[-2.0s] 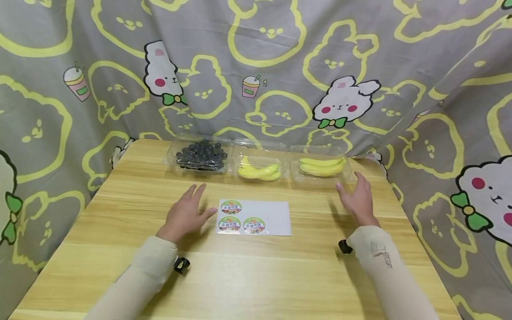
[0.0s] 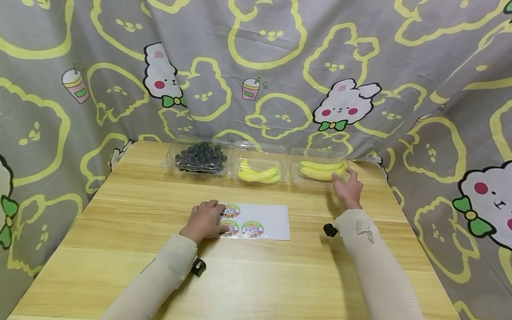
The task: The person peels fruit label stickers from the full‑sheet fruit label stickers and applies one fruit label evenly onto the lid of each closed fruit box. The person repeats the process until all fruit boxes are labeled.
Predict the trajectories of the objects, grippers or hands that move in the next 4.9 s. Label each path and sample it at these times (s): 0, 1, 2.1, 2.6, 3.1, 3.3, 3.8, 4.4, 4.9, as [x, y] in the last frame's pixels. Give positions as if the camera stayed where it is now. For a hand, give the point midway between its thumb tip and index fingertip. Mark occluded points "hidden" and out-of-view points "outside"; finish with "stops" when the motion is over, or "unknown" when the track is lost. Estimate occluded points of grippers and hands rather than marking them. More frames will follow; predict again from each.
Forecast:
clear plastic box of bananas: [322, 170] [324, 177] [324, 195] [323, 204] [319, 211] [311, 212] [305, 206] [296, 204] [294, 204]
white sticker sheet: [254, 221] [247, 219] [239, 214] [238, 215] [237, 215] [235, 214] [233, 214] [230, 213] [221, 209]
round colorful fruit label: [230, 211] [222, 210] [214, 210] [214, 210] [211, 210] [210, 210] [208, 210] [207, 208] [198, 199]
left hand: [227, 219] [220, 223] [213, 219] [213, 219] [211, 217] [209, 217] [207, 217] [206, 214] [197, 203]
right hand: [345, 171] [351, 180] [354, 199] [355, 210] [350, 219] [341, 219] [332, 212] [322, 210] [321, 211]

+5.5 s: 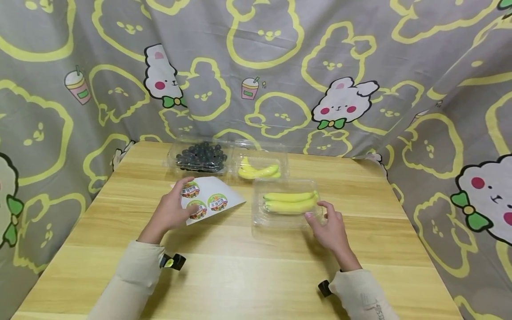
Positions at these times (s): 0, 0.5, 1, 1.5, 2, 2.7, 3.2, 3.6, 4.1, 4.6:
white sticker sheet: [210, 197] [208, 196] [206, 195] [204, 194] [210, 198] [220, 201] [226, 204] [228, 203] [232, 204] [234, 203]
round colorful fruit label: [190, 189] [192, 186] [193, 182] [194, 181] [206, 185] [219, 188] [226, 189] [227, 187] [231, 188] [233, 189]
left hand: [194, 192] [196, 189] [192, 187] [186, 183] [196, 189] [211, 194] [217, 199] [219, 197] [222, 194] [224, 195]
right hand: [314, 209] [313, 210] [317, 212] [321, 205] [306, 199] [291, 198] [279, 198] [271, 196] [260, 196] [251, 197]

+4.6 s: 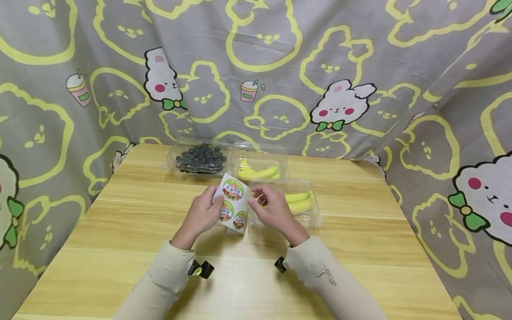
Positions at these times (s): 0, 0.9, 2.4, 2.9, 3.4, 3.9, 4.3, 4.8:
white sticker sheet: [234, 204] [237, 206] [237, 217] [238, 223] stops
round colorful fruit label: [233, 190] [240, 191] [239, 195] [240, 199] [239, 202] stops
left hand: [223, 196] [235, 199] [237, 202] stops
right hand: [250, 198] [241, 200] [237, 201] stops

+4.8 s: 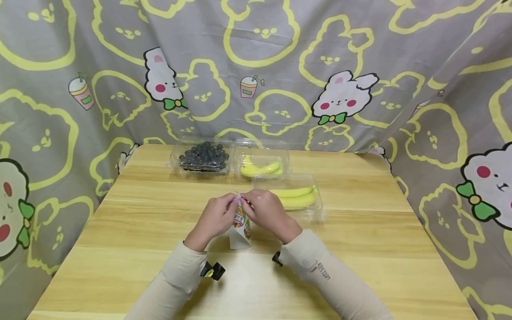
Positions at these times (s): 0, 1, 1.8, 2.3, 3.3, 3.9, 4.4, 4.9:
white sticker sheet: [239, 220] [238, 222] [237, 222] [238, 220] [240, 212] [237, 208] stops
round colorful fruit label: [240, 202] [241, 201] [242, 200] [244, 197] [250, 194] [254, 192] [259, 189] [262, 190]
left hand: [240, 202] [241, 202] [241, 204] [241, 202] [236, 202] [230, 200] stops
right hand: [240, 200] [240, 200] [242, 199] [248, 198] [256, 195] [262, 192] [268, 191] [272, 190]

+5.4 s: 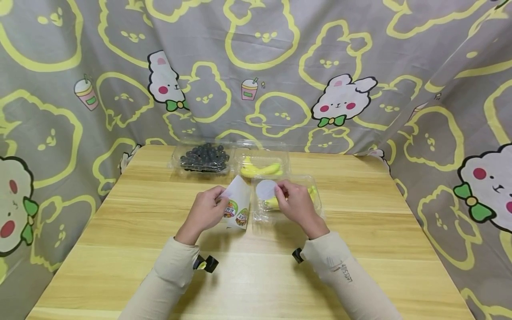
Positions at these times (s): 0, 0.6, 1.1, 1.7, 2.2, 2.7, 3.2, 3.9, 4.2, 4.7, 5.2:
white sticker sheet: [236, 204] [238, 198] [238, 192] [233, 187] [219, 195] [205, 208] [220, 194] [221, 206] [213, 202] stops
round colorful fruit label: [266, 190] [273, 189] [277, 187] [281, 189] [282, 189] [281, 190] [281, 190] [281, 190] [284, 191] [285, 190] [288, 189]
left hand: [229, 198] [230, 193] [234, 188] [224, 181] [204, 186] [186, 197] [206, 185] [192, 199] [185, 198] [181, 199] [179, 200]
right hand: [276, 189] [283, 187] [288, 187] [291, 188] stops

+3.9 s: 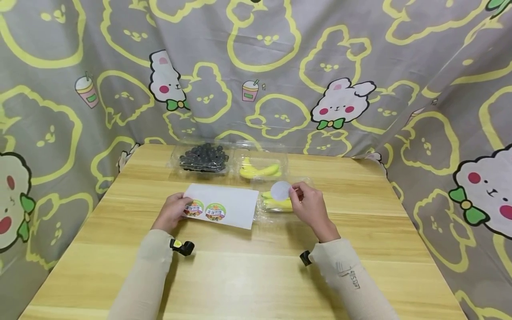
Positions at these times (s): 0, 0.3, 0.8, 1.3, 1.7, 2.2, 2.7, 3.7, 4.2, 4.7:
round colorful fruit label: [281, 191] [283, 191] [284, 191] [287, 190] [288, 190] [288, 187] [293, 179] [293, 183] [291, 185] [289, 185]
left hand: [191, 199] [184, 198] [180, 199] [178, 199] [182, 193] [214, 194] [214, 195] [214, 194] [228, 189] [244, 187]
right hand: [291, 190] [294, 191] [296, 190] [298, 189] [299, 188] [297, 187] [301, 185] [303, 184] [302, 183] [299, 187]

